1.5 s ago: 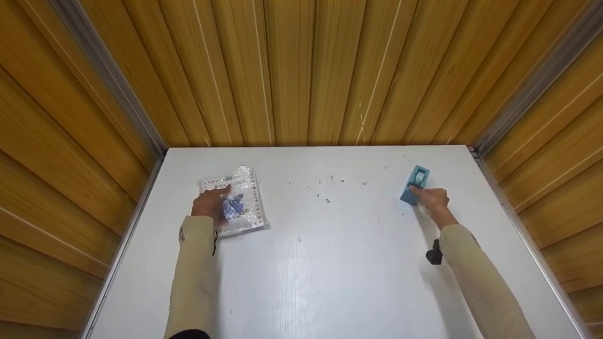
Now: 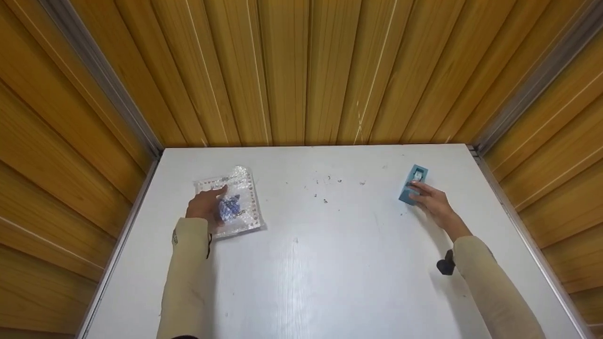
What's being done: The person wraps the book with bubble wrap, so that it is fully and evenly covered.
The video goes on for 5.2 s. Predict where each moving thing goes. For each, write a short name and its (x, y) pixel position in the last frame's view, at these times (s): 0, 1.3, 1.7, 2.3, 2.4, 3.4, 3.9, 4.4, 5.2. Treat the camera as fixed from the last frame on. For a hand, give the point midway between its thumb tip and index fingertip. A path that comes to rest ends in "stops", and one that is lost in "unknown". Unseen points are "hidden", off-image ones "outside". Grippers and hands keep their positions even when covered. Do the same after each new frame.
right hand: (415, 191) (413, 195) (414, 202) (412, 199) (410, 198) (413, 203) (414, 203) (416, 209) (419, 197)

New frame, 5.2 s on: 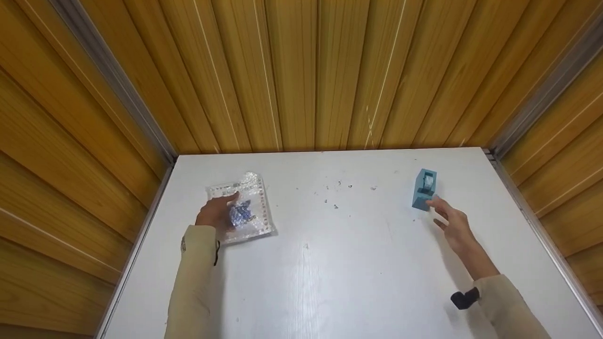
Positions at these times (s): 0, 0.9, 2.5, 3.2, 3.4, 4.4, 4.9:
piece of clear tape: hidden hidden (432, 205) (424, 200) (423, 201) (426, 221) (408, 198)
right hand: (432, 203) (444, 185) (435, 216) (427, 206) (425, 205) (429, 213) (409, 203)

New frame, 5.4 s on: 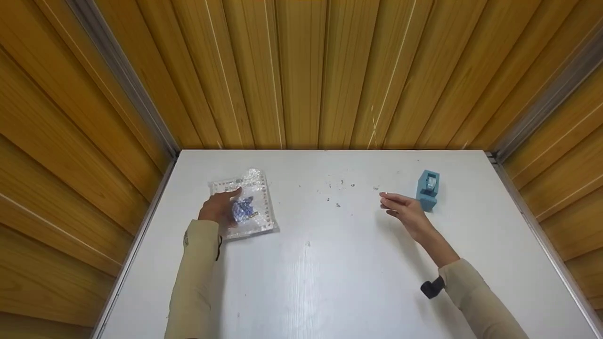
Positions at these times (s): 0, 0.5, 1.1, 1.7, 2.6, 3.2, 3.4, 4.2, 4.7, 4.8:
piece of clear tape: (382, 195) (355, 188) (299, 187) (244, 194) (239, 199) hidden hidden hidden hidden hidden
right hand: (386, 201) (360, 193) (302, 190) (248, 199) (245, 206) (246, 206) (247, 208) (245, 212) (249, 208) (249, 206)

